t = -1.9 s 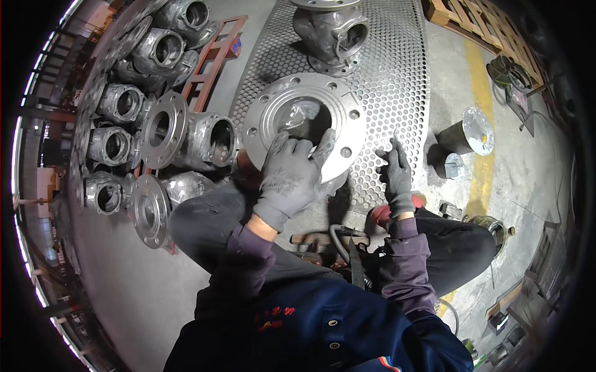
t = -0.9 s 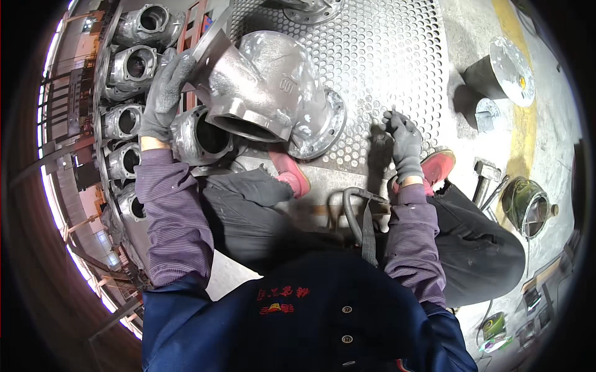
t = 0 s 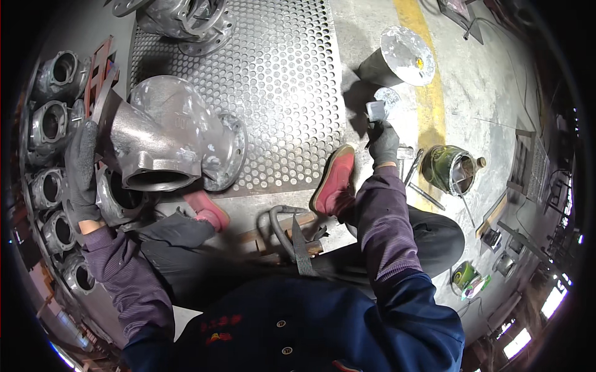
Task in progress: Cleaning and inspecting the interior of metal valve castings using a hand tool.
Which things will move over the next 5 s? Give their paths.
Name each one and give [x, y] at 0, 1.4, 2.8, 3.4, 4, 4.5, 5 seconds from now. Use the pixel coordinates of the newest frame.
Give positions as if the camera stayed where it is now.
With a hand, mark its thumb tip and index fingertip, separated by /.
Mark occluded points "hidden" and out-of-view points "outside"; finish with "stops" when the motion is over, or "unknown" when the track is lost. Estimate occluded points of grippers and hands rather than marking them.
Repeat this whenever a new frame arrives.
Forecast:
flanged metal valve casting: [168, 139] [148, 154] [138, 155] stops
small flat putty scraper: [376, 111] [302, 148] stops
flexible-shaft die grinder: [289, 210] [307, 220] [104, 132] [123, 113] [170, 122] [156, 135] [149, 121]
left hand: [98, 155]/[90, 123] [100, 99]/[111, 98] [97, 97]/[115, 73] [77, 112]/[105, 82] [91, 97]/[110, 80] [89, 100]/[108, 79] [93, 96]/[113, 76]
right hand: [376, 123]/[376, 122] [298, 221]/[297, 215] [114, 153]/[131, 145] [136, 148]/[139, 129] [184, 140]/[170, 125] [171, 133]/[160, 122] [170, 113]/[152, 107]

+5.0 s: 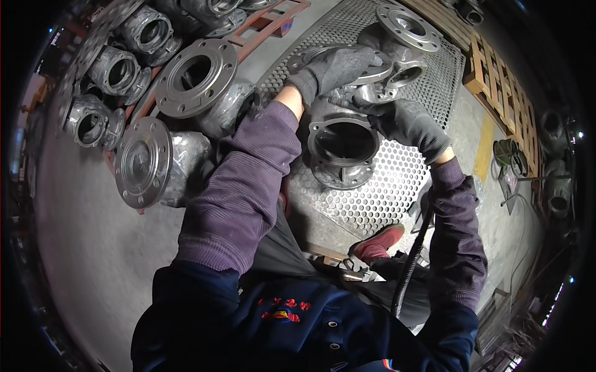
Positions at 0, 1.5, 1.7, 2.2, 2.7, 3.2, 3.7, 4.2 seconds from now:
flanged metal valve casting: [343, 115] [341, 115] [340, 119] [346, 125] [360, 127] [372, 131] [378, 130] [370, 119]
flexible-shaft die grinder: [361, 110] [396, 175] [371, 203] [357, 201] [360, 196] [371, 193] [369, 189] [362, 193]
left hand: [378, 62]/[382, 66] [386, 98]/[387, 87] [387, 109]/[386, 98] [379, 96]/[374, 87] [394, 76]/[383, 69] [398, 78]/[384, 73] [415, 80]/[399, 74] [386, 88]/[385, 63]
right hand: [382, 124]/[371, 106] [398, 196]/[392, 178] [371, 210]/[368, 199] [355, 210]/[356, 213] [353, 209]/[355, 210] [364, 202]/[362, 208] [363, 194]/[358, 201] [353, 199]/[354, 193]

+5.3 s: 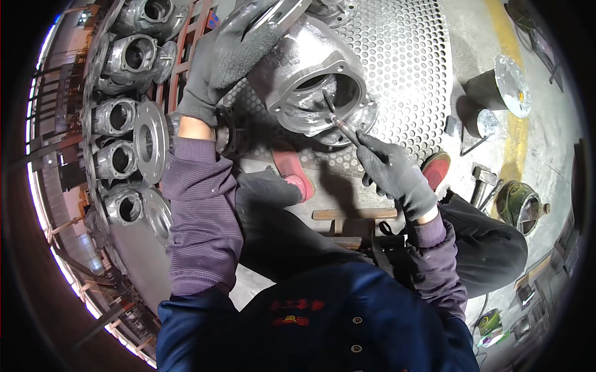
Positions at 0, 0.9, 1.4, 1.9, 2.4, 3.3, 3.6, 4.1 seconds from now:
flanged metal valve casting: [305, 73] [304, 69] [322, 43] [314, 64] [319, 65] [299, 64] [321, 62] [311, 64]
flexible-shaft die grinder: [352, 136] [375, 111] [252, 41] [385, 26] [373, 224] stops
left hand: [256, 33]/[253, 12] [277, 23]/outside outside/[289, 8] [276, 3]/outside outside [214, 10]/outside [270, 0]/outside outside
right hand: [361, 150]/[359, 140] [398, 134]/[380, 138] [273, 31]/[242, 80] [381, 40]/[379, 60] [443, 168]/[450, 146] [480, 197]/[482, 201] [487, 197]/[489, 199] [558, 180]/[561, 146]

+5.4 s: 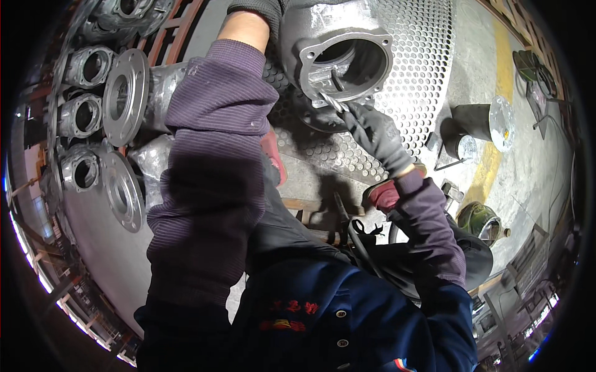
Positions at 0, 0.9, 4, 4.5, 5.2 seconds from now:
steel twist drill bit: [333, 104] [388, 123] [321, 86] [333, 84] [329, 82]
right hand: [350, 124]/[345, 116] [393, 143]/[391, 132] [329, 96]/[330, 94] [338, 103]/[337, 98] [336, 96]/[335, 98]

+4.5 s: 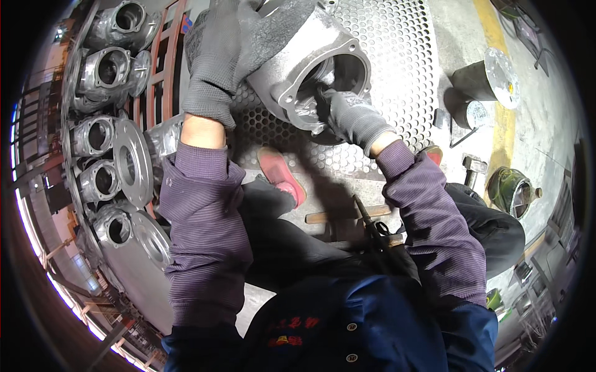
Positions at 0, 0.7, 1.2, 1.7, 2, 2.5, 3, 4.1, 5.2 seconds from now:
flanged metal valve casting: hidden hidden hidden hidden hidden [307, 63] [300, 43] [255, 77] [289, 83]
steel twist drill bit: [321, 93] [317, 92] [317, 91] [312, 97] [324, 102] [315, 104] [378, 106] [408, 108] [443, 171]
right hand: [329, 114]/[328, 108] [325, 107]/[327, 107] [326, 109]/[328, 105] [322, 111]/[325, 105] [333, 116]/[331, 107] [325, 127]/[318, 116] [381, 126]/[375, 118] [408, 121]/[411, 117] [455, 170]/[462, 164]

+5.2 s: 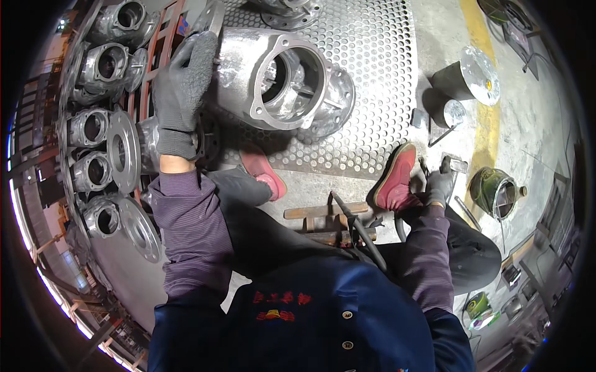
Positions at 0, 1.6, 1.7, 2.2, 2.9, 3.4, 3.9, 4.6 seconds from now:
flanged metal valve casting: [270, 82] [227, 93] [227, 81] [195, 59] [189, 56] [174, 57] stops
flanged metal valve casting: [287, 11] [287, 11] [287, 11] [287, 11] [287, 11] [287, 11] outside [279, 9]
left hand: [209, 49]/[195, 38] [223, 101]/[198, 78] [249, 120]/[225, 81] [211, 56]/[174, 48] [166, 70]/[158, 60] [193, 15]/[182, 6] outside [293, 54]/[298, 47]
right hand: [437, 169]/[444, 163] [232, 68]/[222, 46] [223, 36]/[213, 17] [187, 2]/outside [375, 85]/[366, 70] [371, 90]/[365, 80] [401, 110]/[395, 101] [401, 95]/[393, 87]

